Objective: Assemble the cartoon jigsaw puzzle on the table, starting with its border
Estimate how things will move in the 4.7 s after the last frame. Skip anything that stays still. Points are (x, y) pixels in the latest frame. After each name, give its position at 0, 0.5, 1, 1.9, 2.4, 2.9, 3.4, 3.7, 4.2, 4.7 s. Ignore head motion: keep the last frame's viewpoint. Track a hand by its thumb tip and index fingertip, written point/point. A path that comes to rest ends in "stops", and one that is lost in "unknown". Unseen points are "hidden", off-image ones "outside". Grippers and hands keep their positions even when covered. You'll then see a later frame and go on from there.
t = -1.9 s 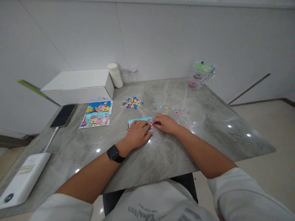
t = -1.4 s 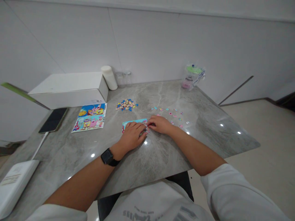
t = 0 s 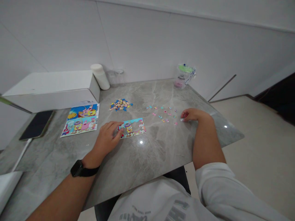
white and pink jigsaw piece: (182, 120) (181, 118) (182, 118) (154, 116) (137, 123) (139, 123) (140, 126) stops
left hand: (123, 129)/(124, 125) (122, 128)/(123, 124) (122, 128)/(123, 124) (126, 131)/(128, 127) (132, 137)/(134, 131) (136, 141)/(139, 133) (137, 143)/(140, 135) stops
right hand: (183, 122)/(182, 119) (182, 120)/(184, 119) (183, 120)/(183, 118) (155, 118)/(154, 117) (139, 125)/(139, 125) (141, 123)/(140, 124) (143, 127)/(142, 128) stops

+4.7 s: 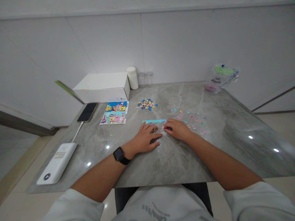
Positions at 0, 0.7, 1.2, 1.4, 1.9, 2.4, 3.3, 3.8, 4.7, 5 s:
light blue jigsaw piece: (185, 121) (185, 121) (185, 121) (185, 121) (185, 121) (187, 122) (179, 119) (155, 108) (145, 120) (143, 118)
left hand: (159, 144)/(163, 136) (155, 136)/(158, 131) (143, 123)/(145, 120) (142, 123)/(145, 120) (143, 124)/(145, 120) (142, 123)/(145, 120) (142, 123)/(144, 117) (143, 123)/(146, 119) (143, 122)/(143, 123) (141, 120)/(141, 122)
right hand: (165, 130)/(164, 131) (165, 130)/(164, 131) (175, 120)/(173, 121) (190, 109)/(188, 109) (211, 104)/(209, 103) (187, 121)/(187, 121) (178, 122)/(178, 120) (154, 111)/(154, 107) (146, 121)/(146, 120) (146, 123)/(145, 118)

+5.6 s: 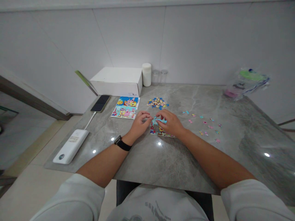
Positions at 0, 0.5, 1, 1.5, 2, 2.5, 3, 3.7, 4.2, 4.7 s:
light blue jigsaw piece: (154, 118) (154, 125) (153, 126) (154, 126) (154, 126) hidden hidden hidden hidden hidden
left hand: (151, 118)/(152, 119) (151, 126)/(154, 122) (151, 127)/(153, 124) (151, 127)/(155, 125) (151, 127)/(155, 126) (152, 126)/(155, 125) stops
right hand: (157, 121)/(155, 118) (157, 127)/(155, 125) (156, 128)/(154, 127) (161, 122)/(157, 122) (159, 126)/(155, 128) (175, 116)/(168, 117) (218, 114)/(211, 112) (232, 114)/(229, 110) (226, 124)/(221, 122) (221, 128)/(218, 127)

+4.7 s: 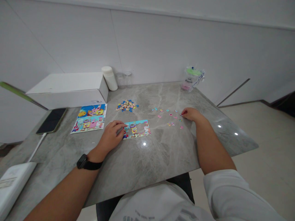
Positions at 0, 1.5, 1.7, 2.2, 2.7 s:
dark-patterned turquoise jigsaw piece: (182, 115) (148, 111) (133, 111) (126, 121) (124, 125)
left hand: (124, 129)/(127, 127) (120, 126)/(123, 120) (121, 125)/(122, 121) (122, 125)/(123, 125) (125, 127)/(125, 128)
right hand: (183, 116)/(182, 116) (149, 112)/(151, 110) (135, 113)/(137, 110) (128, 124)/(128, 120) (126, 128)/(126, 122)

